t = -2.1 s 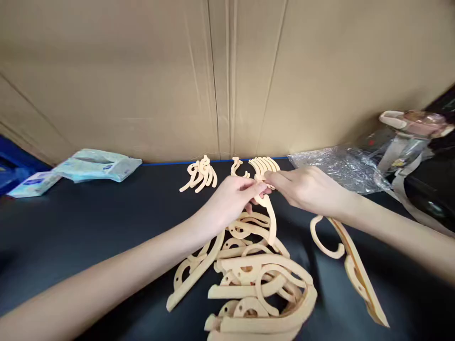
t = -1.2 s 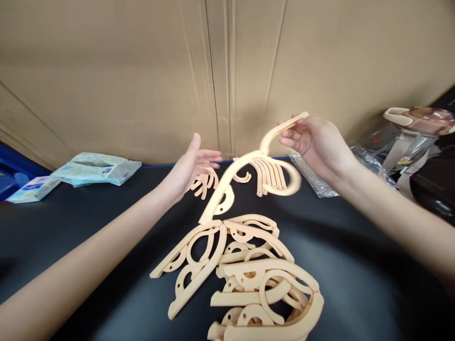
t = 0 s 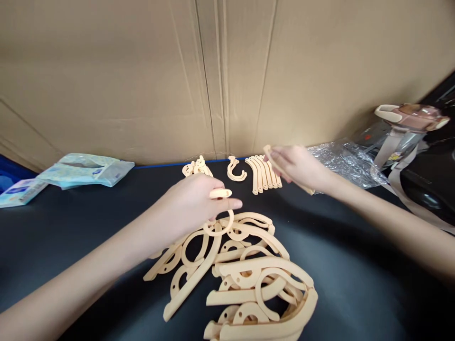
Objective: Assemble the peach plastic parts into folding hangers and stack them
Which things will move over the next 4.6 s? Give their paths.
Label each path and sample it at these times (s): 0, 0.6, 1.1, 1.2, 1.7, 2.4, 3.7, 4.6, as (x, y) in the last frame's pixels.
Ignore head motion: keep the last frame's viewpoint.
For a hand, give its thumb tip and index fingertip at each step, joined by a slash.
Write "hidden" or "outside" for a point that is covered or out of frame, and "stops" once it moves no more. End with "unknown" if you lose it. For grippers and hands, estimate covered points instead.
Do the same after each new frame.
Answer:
peach folding hanger: (217, 201) (209, 174) (243, 184) (252, 182) (274, 184) (277, 192) (286, 166) (270, 170)
peach hanger hook: hidden hidden hidden hidden (262, 203) (231, 169) (228, 174) (228, 174)
peach notched hanger tip: hidden hidden hidden hidden hidden hidden (250, 186) (193, 175)
left hand: (242, 198)/(207, 202) (210, 165)/(214, 157) (246, 169)/(246, 173) (247, 173)/(243, 177) (264, 188)/(264, 196) (236, 163)/(226, 161) (254, 175)/(253, 193) (201, 165)/(181, 171)
right hand: (266, 155)/(267, 169) (280, 155)/(279, 160) (249, 176)/(242, 181) (251, 174)/(249, 176) (265, 175)/(254, 175) (289, 140)/(284, 141) (275, 147)/(276, 161) (270, 172)/(264, 180)

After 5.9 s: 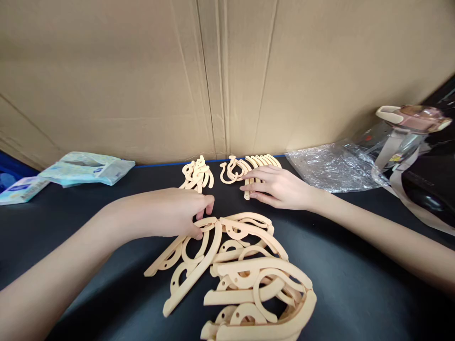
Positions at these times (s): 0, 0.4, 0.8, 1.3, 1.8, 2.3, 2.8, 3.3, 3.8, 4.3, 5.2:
peach folding hanger: (192, 256) (191, 254) (216, 225) (258, 168) (270, 153) (313, 197) (322, 210) (340, 173) (275, 151) (216, 168) (200, 159)
peach notched hanger tip: hidden hidden hidden hidden hidden (218, 198) (233, 205) (193, 177) (189, 180) hidden hidden
left hand: (200, 234)/(203, 222) (194, 232)/(192, 227) (234, 211)/(222, 213) (232, 172)/(229, 175) (228, 173)/(222, 170) (244, 172)/(242, 184) (248, 177)/(249, 178) (209, 161)/(201, 158) (253, 160)/(266, 180) (232, 162)/(236, 170) (223, 157)/(200, 167)
right hand: (252, 194)/(243, 191) (252, 191)/(248, 186) (235, 203)/(231, 202) (255, 151)/(253, 152) (273, 134)/(274, 140) (251, 177)/(253, 176) (269, 172)/(257, 178) (302, 107)/(290, 107) (326, 114)/(333, 105) (250, 162)/(247, 140) (232, 154)/(231, 151)

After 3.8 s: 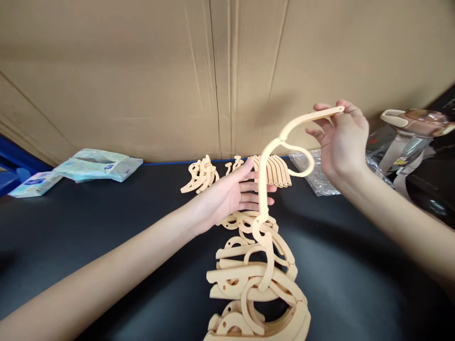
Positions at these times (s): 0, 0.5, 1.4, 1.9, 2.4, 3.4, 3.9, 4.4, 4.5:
peach folding hanger: (281, 152) (227, 165) (212, 157) (194, 162) (220, 162) (271, 163) (286, 181) (284, 170) (263, 162)
peach curved hanger arm: hidden hidden (250, 163) (266, 155) (278, 166) hidden hidden hidden (288, 170)
peach hanger hook: hidden hidden hidden hidden hidden (237, 177) (242, 177) (237, 168) (237, 169)
left hand: (261, 159)/(272, 178) (241, 160)/(244, 168) (232, 155)/(210, 165) (225, 156)/(208, 165) unknown
right hand: (332, 116)/(339, 108) (257, 161)/(254, 139) (240, 153)/(238, 151) (250, 134)/(246, 146) (264, 150)/(268, 164) (259, 145)/(250, 145) (256, 151)/(257, 161) (286, 121)/(282, 122) (288, 122)/(285, 121)

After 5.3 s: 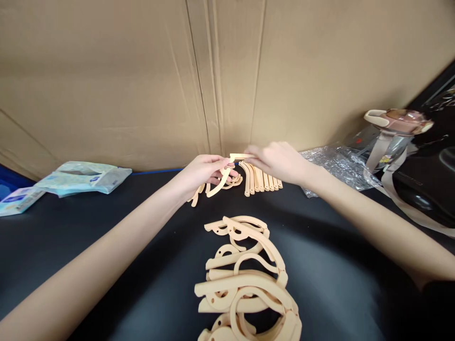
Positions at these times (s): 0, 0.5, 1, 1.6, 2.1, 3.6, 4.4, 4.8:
peach folding hanger: (240, 159) (244, 161) (275, 153) (274, 173) hidden hidden hidden hidden
peach folding hanger: (258, 243) (258, 243) (258, 243) (258, 243) (259, 238) (326, 166) (220, 164) (223, 180)
peach notched hanger tip: (220, 180) (225, 177) (194, 177) (190, 182) (190, 182) hidden hidden hidden
left hand: (234, 161)/(236, 169) (235, 158)/(239, 167) (204, 159)/(202, 164) (233, 206)/(229, 199) (243, 215)/(238, 215) (198, 163)/(195, 166) (232, 171)/(226, 176) (240, 189)/(221, 195)
right hand: (247, 159)/(249, 159) (246, 161)/(243, 167) (267, 138)/(262, 141) (271, 175)/(263, 178) (270, 175)/(260, 178) (282, 118)/(268, 127) (249, 161)/(253, 155) (248, 176)/(245, 173)

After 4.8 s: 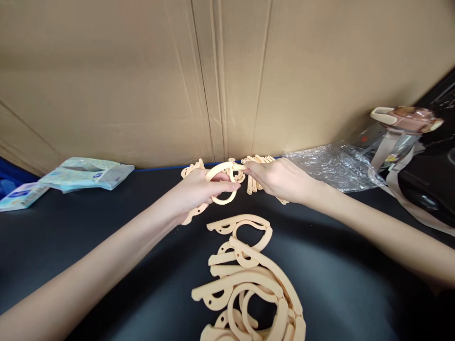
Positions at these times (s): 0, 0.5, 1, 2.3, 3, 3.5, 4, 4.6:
peach folding hanger: (226, 177) (213, 178) (217, 181) (269, 181) (312, 182) (251, 166) (243, 176) (247, 176)
peach curved hanger arm: (262, 178) (279, 161) (277, 170) hidden (281, 172) (281, 172) hidden hidden
peach hanger hook: hidden hidden hidden (242, 191) (229, 164) (229, 174) stops
peach notched hanger tip: hidden hidden hidden hidden hidden hidden (224, 200) (237, 190)
left hand: (244, 187)/(224, 192) (235, 165)/(237, 166) (217, 160)/(231, 157) (239, 166)/(240, 186) (235, 150)/(239, 156) (231, 148)/(229, 159) (239, 171)/(240, 184) (243, 175)/(242, 192)
right hand: (251, 173)/(248, 171) (271, 149)/(274, 157) (266, 159)/(265, 158) (258, 164)/(248, 164) (281, 127)/(273, 138) (283, 132)/(283, 128) (252, 174)/(250, 174) (256, 180)/(247, 179)

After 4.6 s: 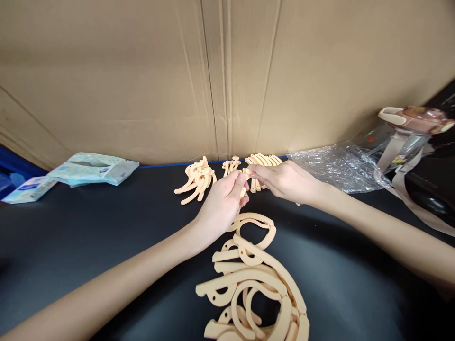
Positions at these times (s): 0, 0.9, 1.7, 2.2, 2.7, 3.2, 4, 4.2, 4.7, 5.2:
peach folding hanger: (252, 174) (289, 149) (282, 172) (284, 172) (281, 171) (281, 171) hidden hidden hidden hidden
peach folding hanger: (249, 228) (249, 228) (249, 228) (249, 228) (249, 228) (249, 225) (258, 189) (265, 177) (285, 186) (326, 190)
peach notched hanger tip: (242, 188) (184, 166) (188, 180) stops
left hand: (248, 173)/(247, 190) (188, 161)/(183, 165) (200, 194)/(193, 184) (244, 196)/(244, 192) (253, 188)/(255, 187) (230, 224)/(227, 218) (243, 180)/(239, 182) (235, 160)/(238, 165) (240, 166)/(236, 188) (260, 196)/(251, 219)
right hand: (260, 178)/(251, 177) (290, 152)/(290, 151) (286, 174)/(280, 177) (285, 171)/(280, 165) (284, 172)/(277, 168) (250, 226)/(250, 219) (256, 180)/(261, 179) (257, 162)/(269, 170) (262, 160)/(255, 157) (275, 142)/(272, 152)

